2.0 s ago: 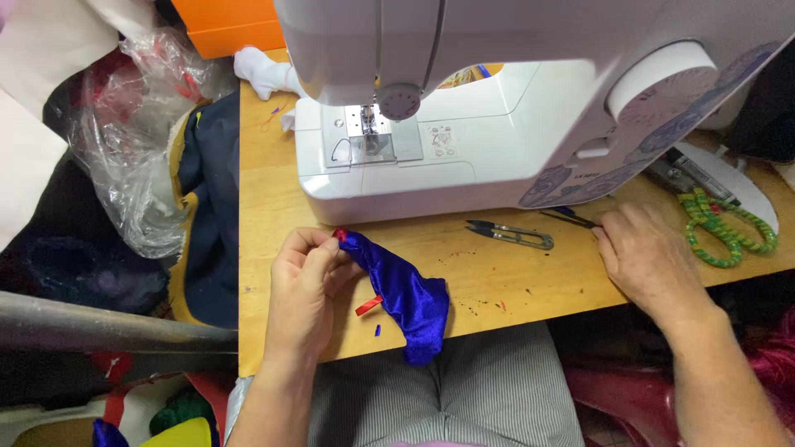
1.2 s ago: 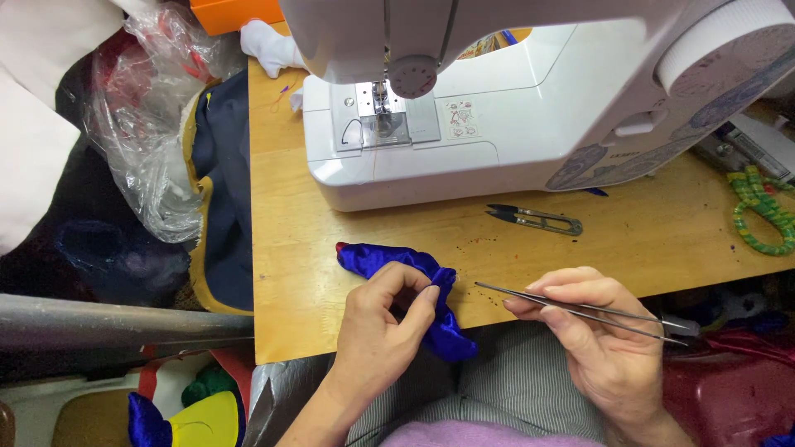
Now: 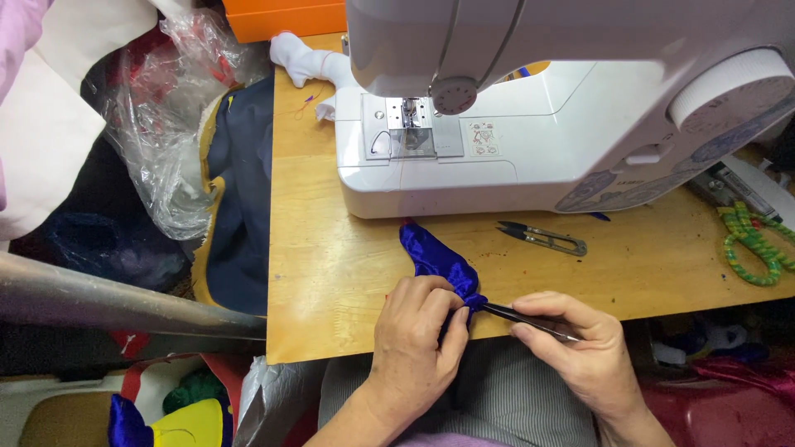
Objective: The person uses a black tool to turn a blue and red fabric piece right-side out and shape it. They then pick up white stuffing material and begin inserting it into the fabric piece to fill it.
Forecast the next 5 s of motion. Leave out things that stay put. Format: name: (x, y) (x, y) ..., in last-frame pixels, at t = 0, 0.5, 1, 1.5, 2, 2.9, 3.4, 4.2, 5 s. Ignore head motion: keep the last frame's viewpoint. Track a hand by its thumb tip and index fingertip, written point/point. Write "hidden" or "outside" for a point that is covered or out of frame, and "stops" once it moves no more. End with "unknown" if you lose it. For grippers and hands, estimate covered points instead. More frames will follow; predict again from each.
blue and red velvet fabric piece: (447, 271) (448, 269) (476, 303) (501, 319) (498, 324) (516, 323) (514, 314) (512, 314) (515, 306)
black tweezers: (522, 319) (513, 305) hidden hidden hidden hidden hidden hidden hidden
left hand: (462, 309)/(458, 310) (479, 311)/(472, 318) (432, 279)/(412, 239) (511, 295)/(516, 299) (500, 282)/(511, 256) (526, 302)/(502, 330) (524, 280)/(518, 293) (532, 281)/(513, 271) (527, 283)/(504, 246)
right hand: (517, 332)/(519, 308) (526, 326)/(521, 313) (514, 334)/(500, 345) (527, 340)/(504, 326) (523, 344)/(497, 342) (531, 330)/(506, 294) (528, 332)/(504, 302) (528, 330)/(503, 293) (537, 322)/(510, 291)

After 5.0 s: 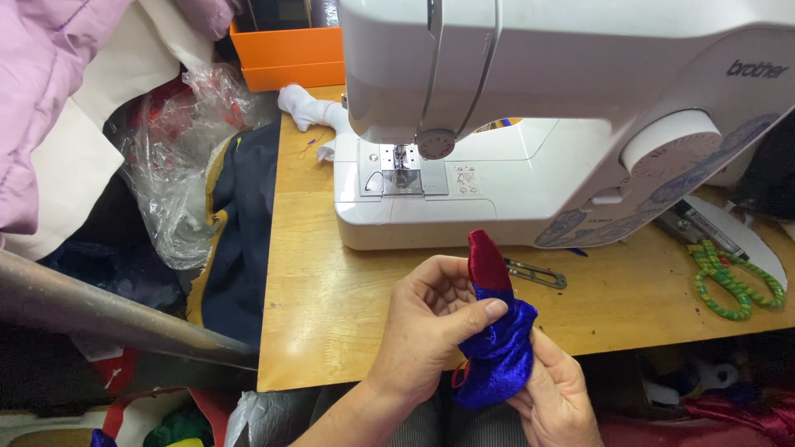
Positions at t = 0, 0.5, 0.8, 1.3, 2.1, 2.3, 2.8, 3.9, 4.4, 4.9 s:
blue and red velvet fabric piece: (497, 333) (492, 333) (496, 341) (493, 333) (492, 323) (483, 324) (473, 299) (423, 309) (444, 330) (462, 335)
black tweezers: hidden hidden hidden hidden hidden hidden (545, 332) (543, 285) stops
left hand: (504, 308)/(484, 275) (496, 283)/(493, 280) (506, 297)/(503, 301) (491, 276)/(493, 280) (489, 277)/(486, 265) (475, 261)/(478, 271) (398, 236)/(397, 236) (363, 251)/(364, 227) (371, 274)/(378, 259) (391, 288)/(389, 270)
right hand: (519, 349)/(494, 320) (511, 352)/(491, 316) (518, 350)/(493, 319) (510, 354)/(491, 316) (512, 341)/(483, 325) (499, 346)/(465, 330) (551, 337)/(553, 366) (448, 354)/(465, 284) (448, 312)/(428, 281) (467, 309)/(438, 291)

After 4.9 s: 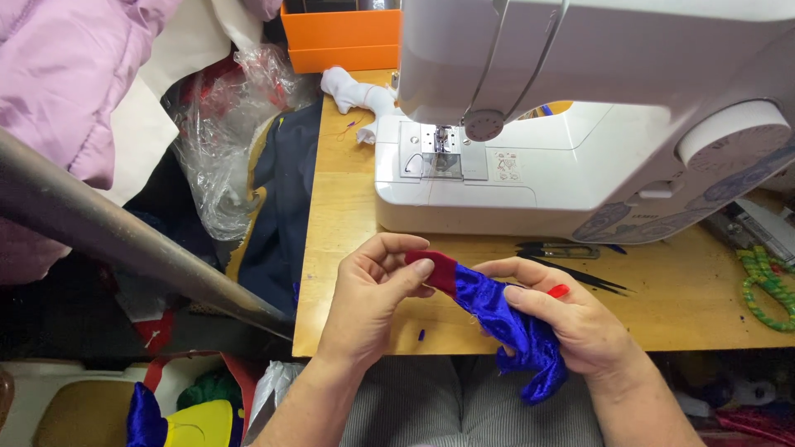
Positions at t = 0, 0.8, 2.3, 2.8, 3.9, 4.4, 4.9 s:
blue and red velvet fabric piece: (497, 317) (468, 301) (478, 287) (480, 303) (478, 311) (461, 311) (459, 314)
black tweezers: (574, 273) (574, 273) (574, 273) (570, 268) (558, 380) (549, 376) (551, 386)
left hand: (430, 265)/(428, 248) (434, 276)/(431, 263) (491, 349)/(475, 350) (458, 358)/(460, 322) (449, 337)/(444, 334) (475, 364)/(483, 371) (476, 348)/(488, 362)
right hand: (503, 292)/(473, 273) (516, 287)/(496, 257) (500, 326)/(503, 332) (579, 280)/(583, 260) (583, 404)/(564, 380) (568, 400)/(552, 379) (576, 417)/(559, 390)

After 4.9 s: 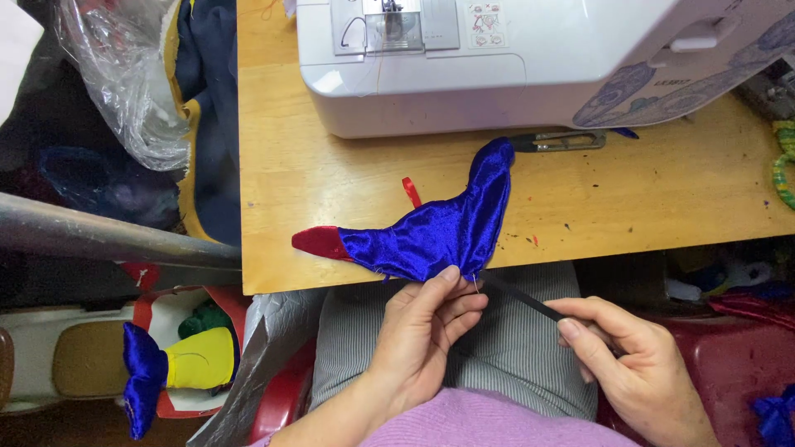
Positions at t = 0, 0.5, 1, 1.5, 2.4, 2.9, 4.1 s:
blue and red velvet fabric piece: (432, 233) (439, 240) (450, 256) (495, 280) hidden hidden (458, 230)
black tweezers: (537, 305) (537, 316) (522, 327) (532, 323) (551, 315) (556, 320) (532, 229)
left hand: (454, 270)/(468, 283) (468, 269)/(488, 274) (492, 289)/(502, 287) (525, 391)/(525, 385) (455, 312)/(451, 280) (456, 328)/(452, 293) (458, 197)/(449, 186)
right hand: (564, 333)/(546, 305) (561, 342)/(542, 317) (534, 348)/(522, 337) (539, 310)/(537, 301) (564, 337)/(560, 325) (567, 342)/(561, 328) (490, 255)/(493, 251)

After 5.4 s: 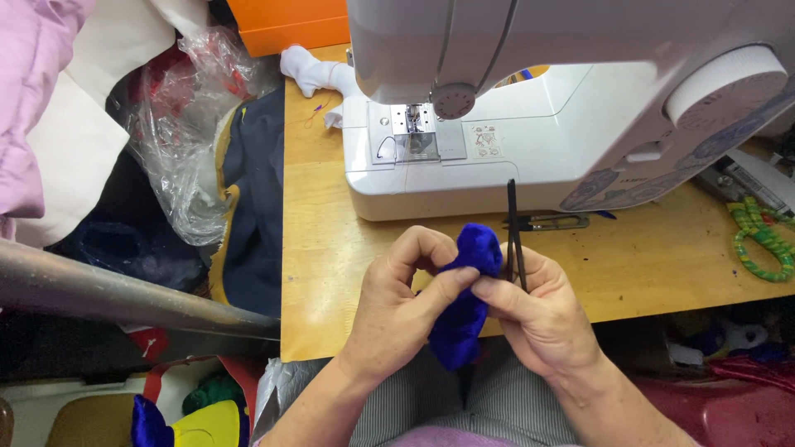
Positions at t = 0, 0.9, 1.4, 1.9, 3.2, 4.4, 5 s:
blue and red velvet fabric piece: (466, 298) (489, 269) (448, 291) (456, 308) (433, 285) (461, 293) (491, 299)
black tweezers: (514, 238) (507, 193) (508, 244) (497, 242) (527, 315) (518, 319) hidden
left hand: (469, 270)/(446, 274) (499, 303)/(470, 235) (450, 265)/(436, 252) (465, 280)/(469, 269) (471, 292)/(457, 270) (486, 283)/(483, 279) (498, 271)/(493, 278)
right hand: (479, 286)/(479, 266) (483, 235)/(475, 215) (492, 277)/(489, 272) (485, 281)/(478, 282) (561, 340)/(550, 327) (522, 329)/(500, 333) (517, 315)/(504, 334)

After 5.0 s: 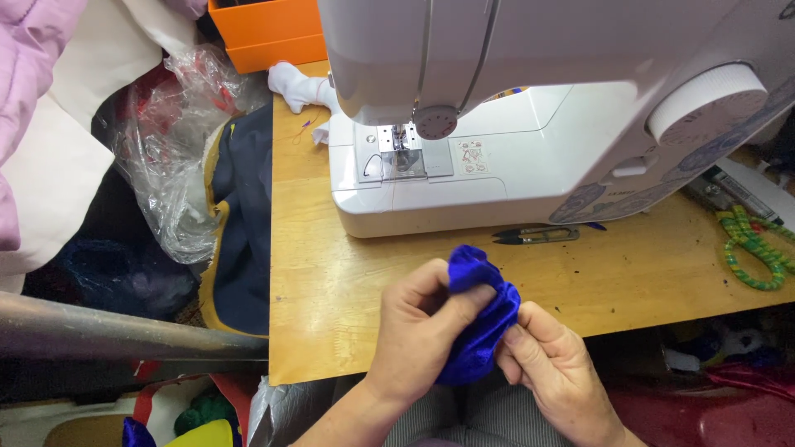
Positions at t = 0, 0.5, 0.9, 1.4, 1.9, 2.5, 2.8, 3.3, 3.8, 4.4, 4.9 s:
blue and red velvet fabric piece: (482, 317) (475, 314) (494, 330) (481, 314) (489, 321) (483, 314) (492, 311) (484, 309) (485, 308) (513, 327) (483, 322)
left hand: (488, 289)/(482, 296) (466, 273)/(464, 287) (507, 304)/(502, 311) (466, 273)/(466, 293) (475, 286)/(471, 274) (482, 280)/(472, 255) (481, 278)/(463, 285) (460, 254)/(456, 247) (486, 269)/(470, 257) (477, 283)/(469, 281) (485, 278)/(460, 280)
right hand: (508, 331)/(497, 350) (505, 334)/(493, 356) (515, 337)/(493, 335) (510, 332)/(504, 359) (505, 331)/(489, 338) (505, 333)/(480, 317) (504, 332)/(493, 305) (506, 331)/(487, 306) (498, 322)/(481, 341) (538, 359)/(533, 325) (502, 334)/(479, 339)

